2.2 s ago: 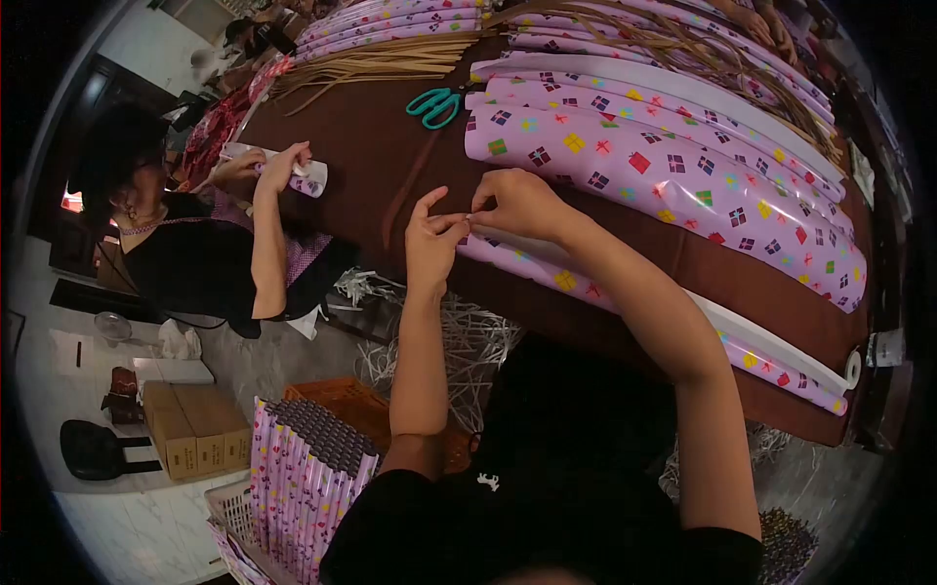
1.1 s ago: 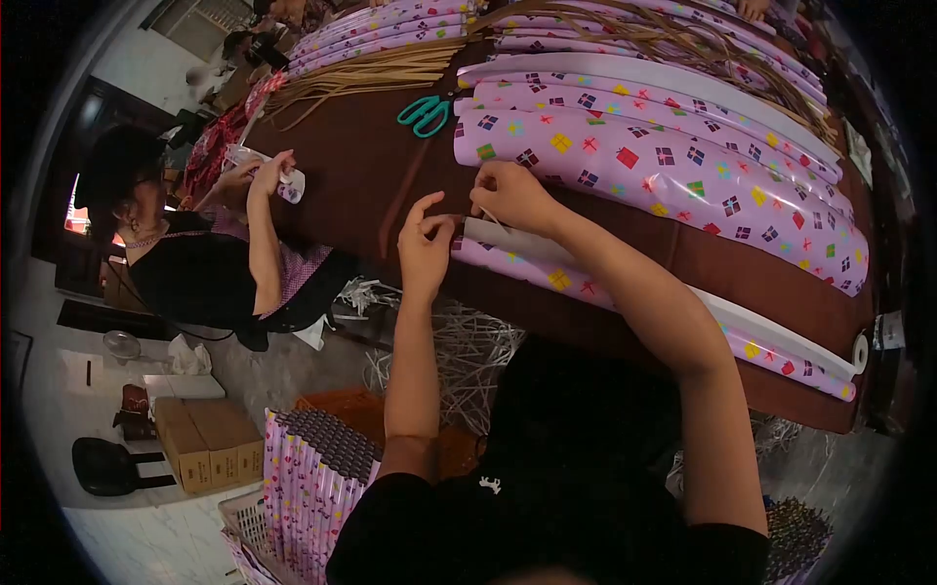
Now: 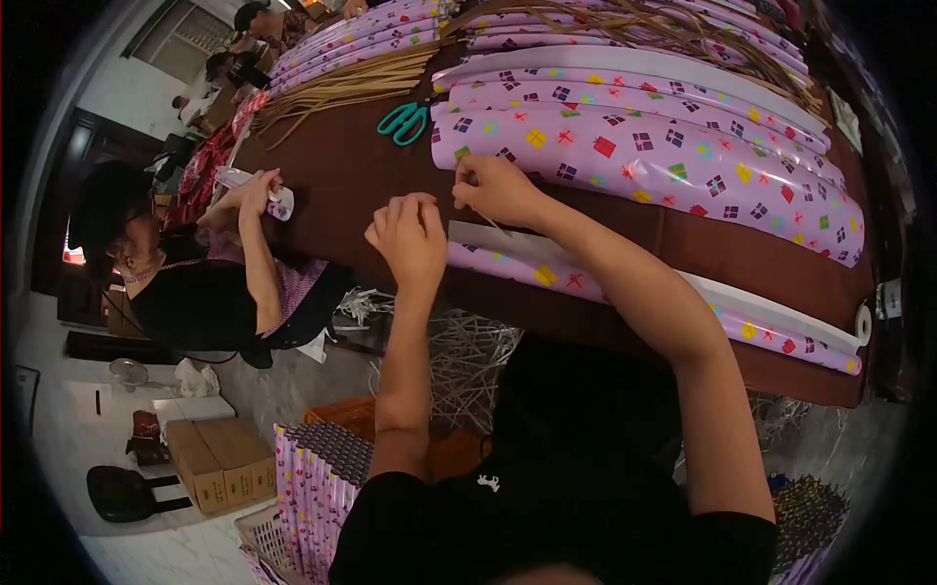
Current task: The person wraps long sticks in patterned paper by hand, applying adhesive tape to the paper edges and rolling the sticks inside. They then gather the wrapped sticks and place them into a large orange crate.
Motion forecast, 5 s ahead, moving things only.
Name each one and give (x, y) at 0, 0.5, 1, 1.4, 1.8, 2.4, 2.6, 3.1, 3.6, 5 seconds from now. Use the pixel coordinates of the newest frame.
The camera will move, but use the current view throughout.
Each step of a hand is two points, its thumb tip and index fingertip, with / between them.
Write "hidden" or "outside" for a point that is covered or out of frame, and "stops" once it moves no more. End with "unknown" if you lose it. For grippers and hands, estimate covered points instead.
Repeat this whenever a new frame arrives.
rolled purple gift-print paper sheet: (603, 288) (722, 314) (717, 311) (713, 310) (709, 308) (684, 295) stops
white tape backing strip: (498, 230) (549, 220) (754, 347) (832, 419) (865, 463) hidden hidden hidden hidden hidden
left hand: (437, 208)/(436, 204) (603, 304)/(615, 278) unknown
right hand: (455, 190)/(463, 192) (457, 147)/(463, 151) unknown

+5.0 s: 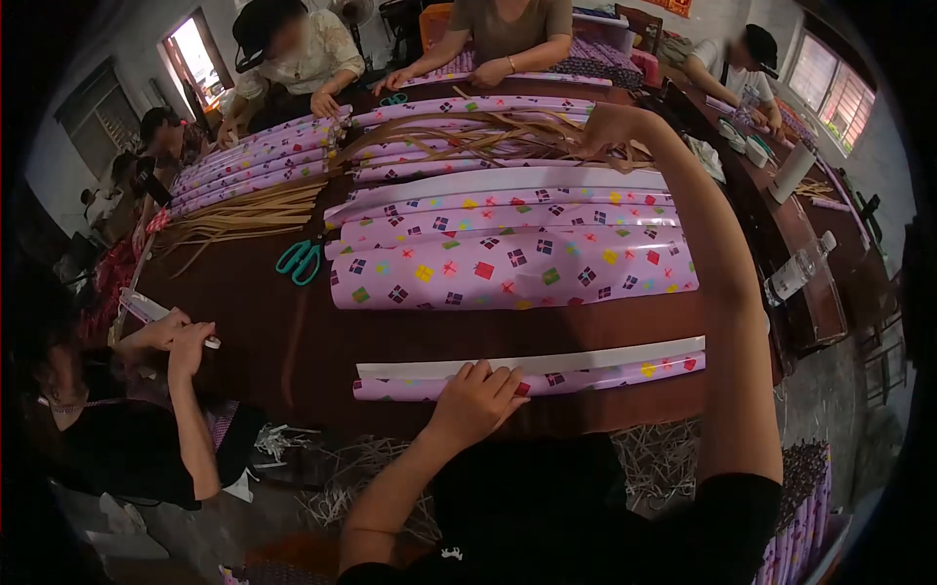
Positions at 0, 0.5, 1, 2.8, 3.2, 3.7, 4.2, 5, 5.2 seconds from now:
rolled purple gift-print paper sheet: (577, 374) (576, 375) (575, 374) (578, 375) (569, 377) (546, 377) (543, 376) stops
long flat brown stick: hidden hidden hidden (822, 434) (573, 411) (532, 401) (507, 373) (510, 389) (506, 388)
left hand: (521, 401)/(519, 371) (521, 401)/(519, 371) (521, 401)/(519, 371) (524, 402)/(521, 370) (534, 418)/(523, 363) (517, 389)/(518, 368) (529, 403)/(514, 371) (371, 388)/(358, 368) (371, 389)/(358, 371)
right hand: (584, 154)/(591, 150) (663, 182)/(668, 164) (682, 182)/(673, 157) (750, 136)/(749, 154) (566, 411)/(568, 422) (532, 377)/(557, 365) (439, 343)/(445, 357) (440, 389)/(449, 388) (445, 388)/(452, 386)

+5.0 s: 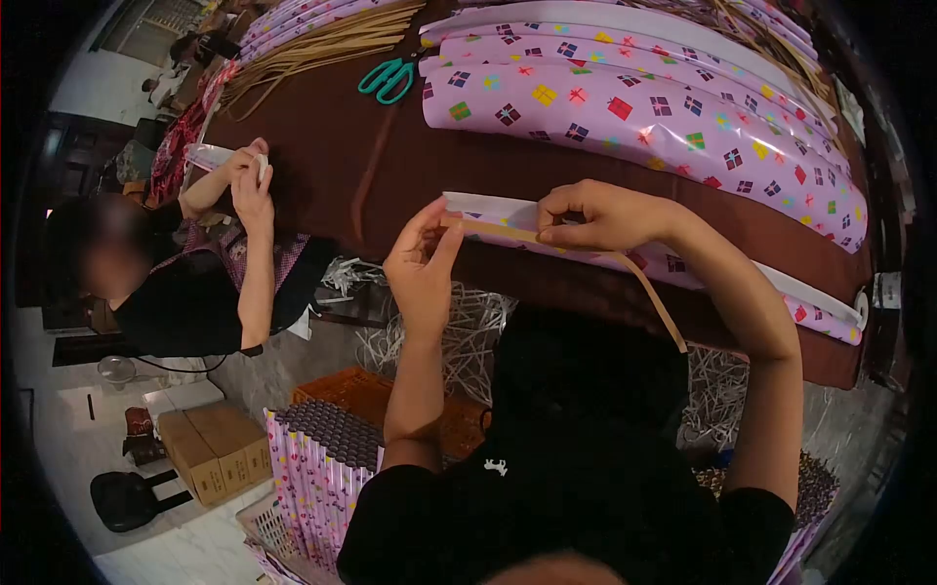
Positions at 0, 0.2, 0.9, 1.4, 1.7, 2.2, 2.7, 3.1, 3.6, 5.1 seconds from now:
long flat brown stick: (627, 262) (622, 258) (614, 253) (614, 252) (614, 251) (614, 251) (616, 251) (617, 254) (617, 255) (662, 241)
left hand: (456, 223)/(443, 197) (456, 224)/(443, 201) (437, 200)/(433, 185) (445, 198)/(440, 183) (447, 199)/(443, 185) (449, 201)/(445, 187) (447, 200)/(446, 186) (448, 201)/(445, 186) (530, 233)/(535, 219) (527, 240)/(532, 212)
right hand: (543, 239)/(554, 241) (549, 240)/(558, 239) (548, 219)/(535, 211) (552, 217)/(538, 212) (552, 217)/(539, 210) (554, 218)/(539, 212) (552, 215)/(539, 209) (552, 218)/(539, 211) (551, 225)/(556, 197) (683, 250)/(700, 217)

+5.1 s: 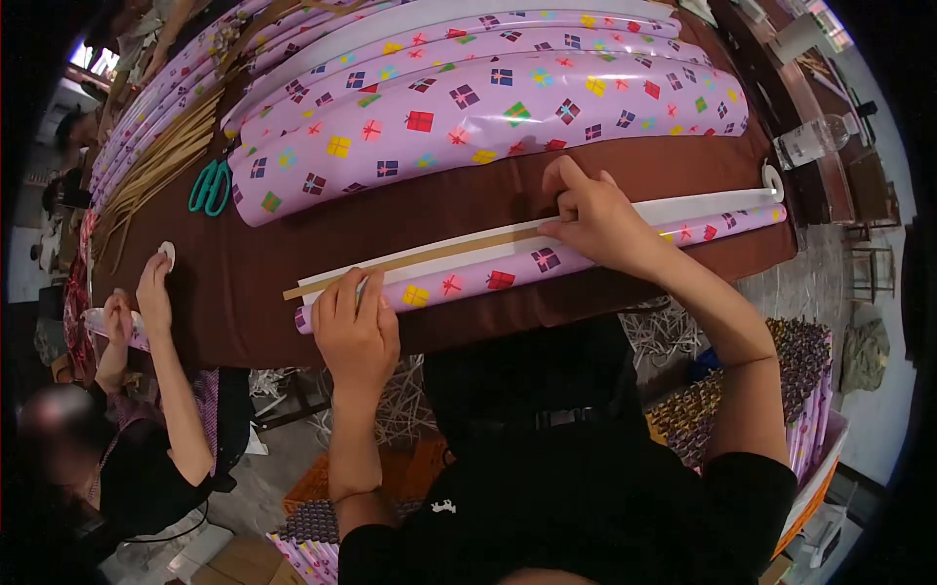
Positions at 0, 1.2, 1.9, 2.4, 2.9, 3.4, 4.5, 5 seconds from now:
rolled purple gift-print paper sheet: (534, 254) (575, 250) (604, 241) (602, 241) (591, 242) (514, 265) (494, 290) (509, 297)
long flat brown stick: (520, 235) (571, 239) (601, 228) (598, 228) (587, 229) (503, 243) (485, 273) hidden
left hand: (383, 301)/(376, 271) (465, 308)/(474, 269) (448, 313)/(458, 274) (447, 312)/(460, 274) (452, 315)/(465, 273) (468, 305)/(463, 266) (473, 313)/(465, 291) (475, 304)/(496, 263)
right hand: (549, 231)/(552, 190) (765, 220)/(765, 226) (751, 204)/(754, 210) (749, 207)/(758, 200) (774, 175)/(785, 171) (616, 269)/(613, 229) (611, 264)/(586, 248) (620, 281)/(587, 272)

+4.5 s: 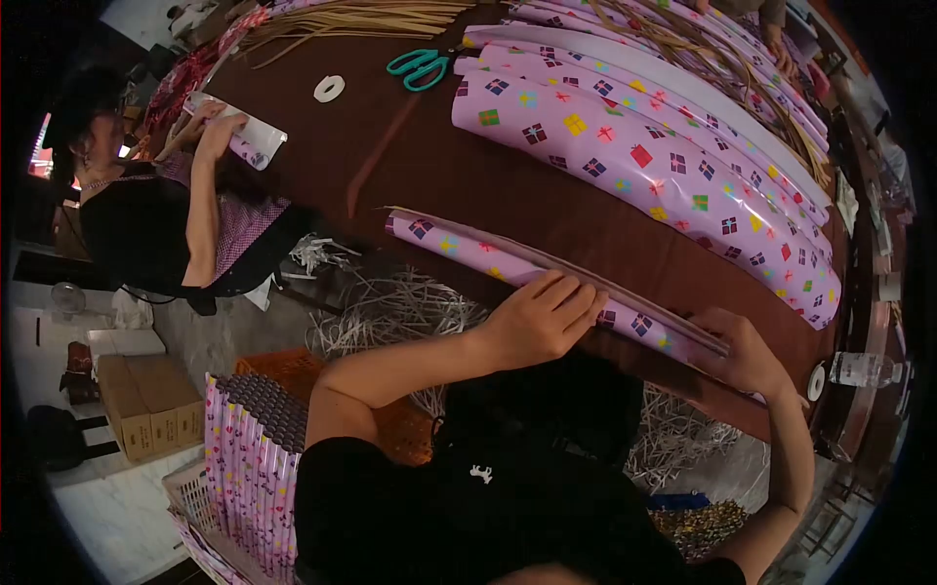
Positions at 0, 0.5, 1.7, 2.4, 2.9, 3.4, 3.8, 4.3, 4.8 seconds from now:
rolled purple gift-print paper sheet: (612, 310) (623, 322) (698, 363) (699, 359) (705, 362) (694, 359) (692, 358) (690, 358) (704, 361)
left hand: (587, 316)/(597, 295) (605, 308)/(643, 289) (605, 326)/(634, 283) (616, 306)/(629, 269) (615, 305)/(626, 267) unknown
right hand: (698, 349)/(689, 327) (693, 367)/(679, 344) (626, 370)/(660, 337) (718, 403)/(757, 376) (751, 409)/(764, 393) (749, 412)/(764, 390) (747, 409)/(762, 393) stops

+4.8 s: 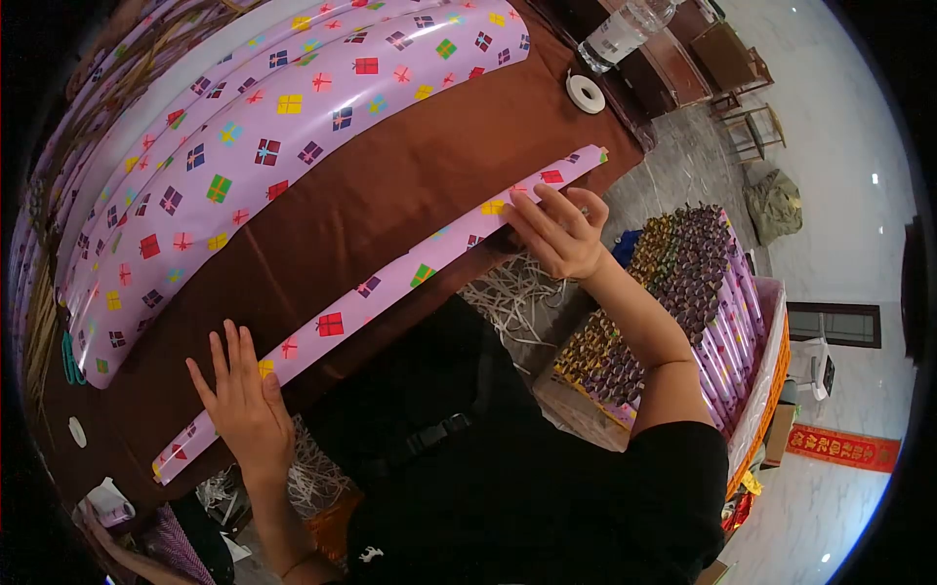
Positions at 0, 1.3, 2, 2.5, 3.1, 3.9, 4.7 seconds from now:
right hand: (525, 222)/(509, 209) (518, 210)/(507, 232) (516, 221)/(509, 240) (518, 223)/(507, 241) (552, 246)/(511, 242) (498, 239)/(488, 260) (499, 254)/(487, 260)

